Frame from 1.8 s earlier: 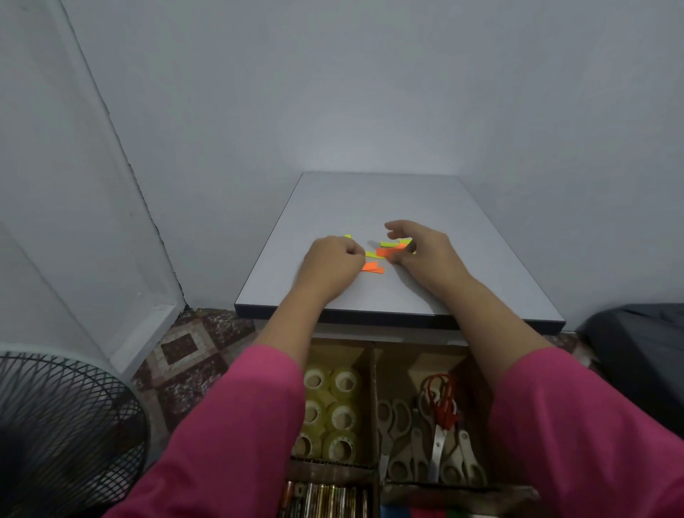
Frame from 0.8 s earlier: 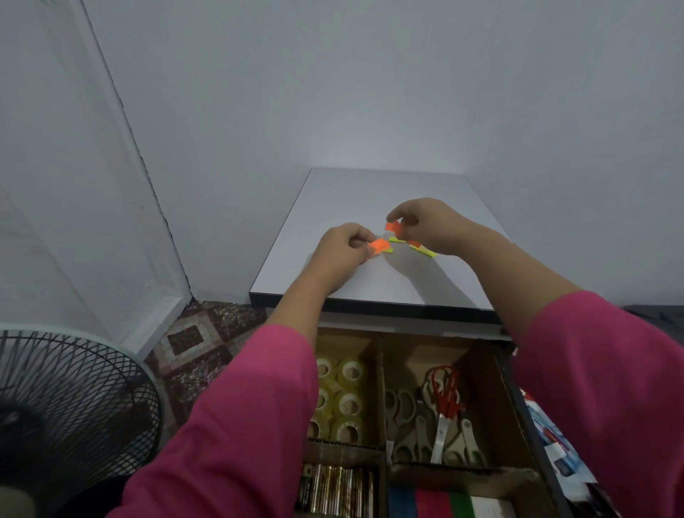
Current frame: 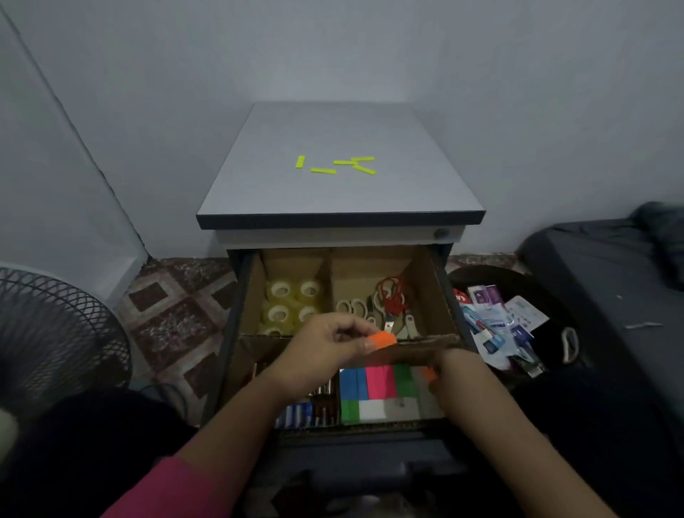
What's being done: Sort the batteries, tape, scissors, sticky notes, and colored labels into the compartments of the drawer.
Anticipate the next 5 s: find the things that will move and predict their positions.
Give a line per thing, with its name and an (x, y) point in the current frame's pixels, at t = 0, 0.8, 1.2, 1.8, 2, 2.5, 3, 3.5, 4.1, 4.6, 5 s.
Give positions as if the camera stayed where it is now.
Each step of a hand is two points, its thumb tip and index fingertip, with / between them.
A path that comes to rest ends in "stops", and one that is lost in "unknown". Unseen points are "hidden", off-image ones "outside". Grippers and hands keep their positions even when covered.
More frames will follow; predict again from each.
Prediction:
small bunch of orange sticky labels: (382, 340) (411, 378) hidden hidden hidden hidden hidden hidden hidden hidden hidden
bunch of orange sticky labels: (430, 374) (425, 396) stops
left hand: (373, 343)/(383, 336) (406, 371)/(415, 373) (431, 382)/(447, 384) (367, 362)/(375, 363) (364, 361)/(374, 362) (350, 384)/(379, 390) (369, 367)/(367, 374) (368, 374)/(365, 378) (365, 376)/(364, 381) (364, 376)/(363, 381) (352, 363)/(358, 373)
right hand: (430, 374)/(422, 367) (451, 334)/(442, 340) (471, 327)/(460, 330) (427, 379)/(423, 379) (424, 380)/(424, 383) (375, 403)/(376, 394) (368, 394)/(363, 383) (360, 398)/(358, 389) (361, 402)/(359, 392) (360, 402)/(356, 388) (434, 371)/(428, 369)

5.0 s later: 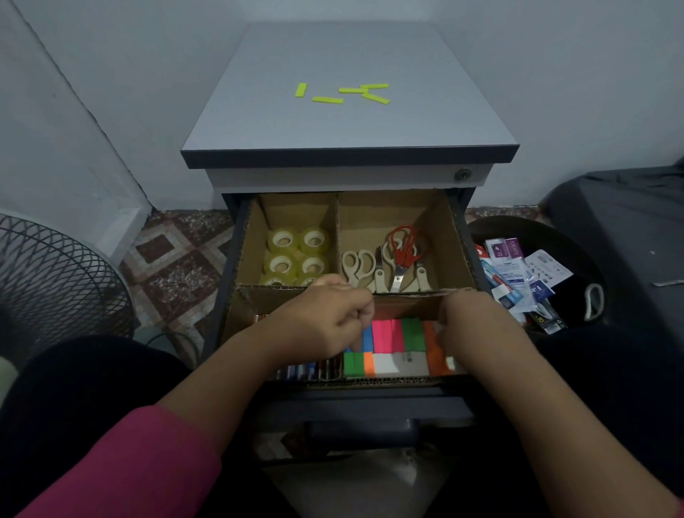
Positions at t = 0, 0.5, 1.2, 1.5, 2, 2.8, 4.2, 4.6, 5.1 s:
left hand: (357, 316)/(364, 326) (353, 317)/(361, 327) (357, 324)/(362, 334) (360, 323)/(363, 333) (357, 330)/(366, 337) (370, 334)/(375, 340) (373, 337)/(377, 341) (366, 327)/(367, 332) (365, 327)/(366, 333)
right hand: (446, 325)/(440, 324) (442, 328)/(433, 328) (387, 347)/(377, 341) (383, 345)/(374, 339) (384, 344)/(376, 342) (381, 358)/(380, 342) (377, 358)/(375, 345) (446, 319)/(441, 321) (433, 323)/(433, 324)

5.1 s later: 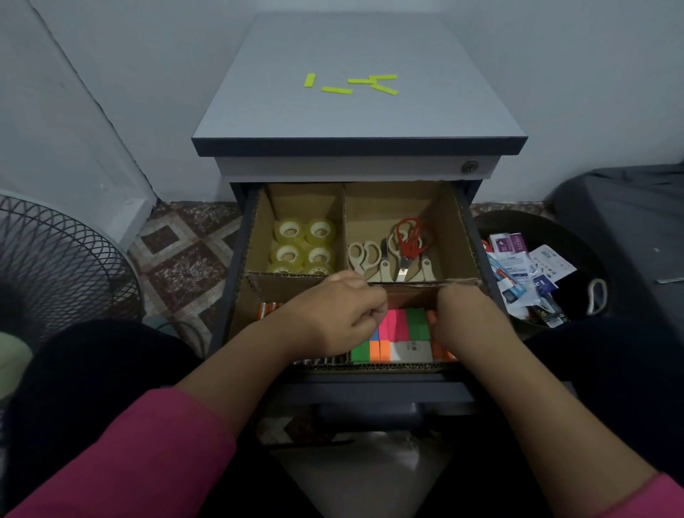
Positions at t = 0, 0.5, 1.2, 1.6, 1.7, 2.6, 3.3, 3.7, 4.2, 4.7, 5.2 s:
orange sticky label: hidden (411, 326) (390, 347) stops
right hand: (438, 313)/(437, 314) (420, 343)/(409, 321) (394, 347)/(396, 332) (391, 354)/(391, 342) (390, 353)/(392, 343) (382, 319)/(376, 311) (375, 317)/(379, 313) (378, 315)/(382, 312) (377, 317)/(381, 313) (423, 298)/(421, 298) (431, 324)/(429, 333)

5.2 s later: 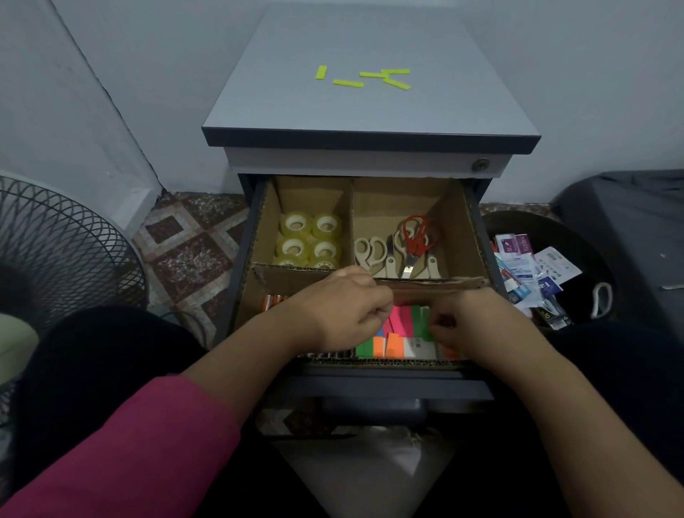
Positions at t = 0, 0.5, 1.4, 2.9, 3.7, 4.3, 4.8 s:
left hand: (379, 311)/(377, 317) (379, 312)/(390, 313) (388, 317)/(396, 317) (384, 319)/(393, 324) (381, 315)/(399, 309) stops
right hand: (436, 322)/(434, 331) (402, 324)/(391, 315) (390, 320)/(388, 309) (392, 320)/(392, 309) (402, 332)/(385, 328) (412, 331)/(398, 329) (444, 315)/(429, 314)

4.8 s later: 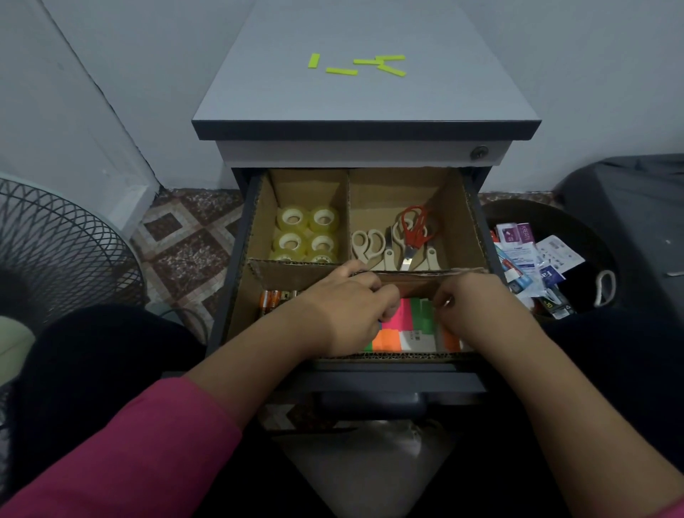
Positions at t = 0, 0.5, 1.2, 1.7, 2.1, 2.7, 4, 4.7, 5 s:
left hand: (381, 306)/(396, 300) (375, 311)/(390, 306) (376, 314)/(387, 314) (377, 313)/(392, 316) (380, 314)/(390, 318) (379, 313)/(393, 319) (369, 287)/(387, 296) stops
right hand: (443, 306)/(428, 306) (435, 311)/(422, 302) (393, 329)/(393, 322) (392, 339)/(392, 321) (396, 334)/(393, 319) (391, 336)/(392, 316) (447, 310)/(440, 313) (416, 326)/(414, 327) (416, 325)/(414, 325)

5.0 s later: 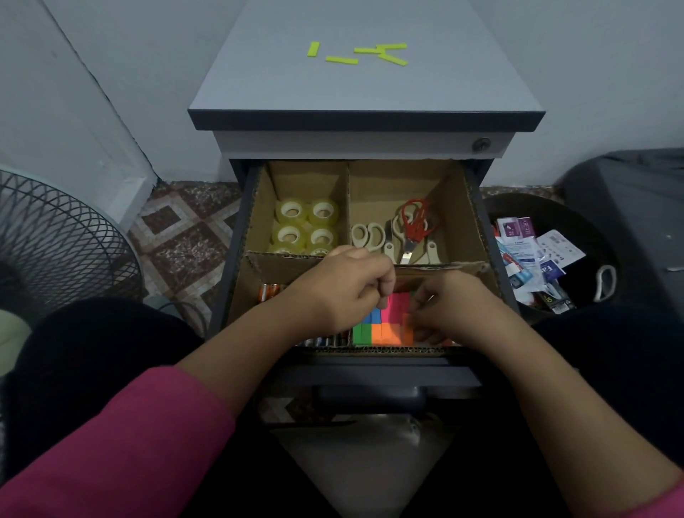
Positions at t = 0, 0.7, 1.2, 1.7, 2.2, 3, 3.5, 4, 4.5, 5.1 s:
left hand: (369, 284)/(387, 293) (377, 309)/(390, 318) (375, 294)/(387, 305) (361, 266)/(375, 277) (363, 269)/(377, 280) (346, 252)/(367, 254) (348, 254)/(369, 256) (350, 254)/(371, 257) (379, 309)/(385, 321) (395, 324)/(388, 337)
right hand: (415, 319)/(414, 319) (401, 330)/(397, 321) (417, 326)/(408, 317) (454, 303)/(451, 306) (448, 320)/(441, 312) (376, 307)/(374, 311) (376, 318)/(371, 323) (383, 321)/(366, 319) (407, 326)/(394, 313) (405, 323)/(402, 322)

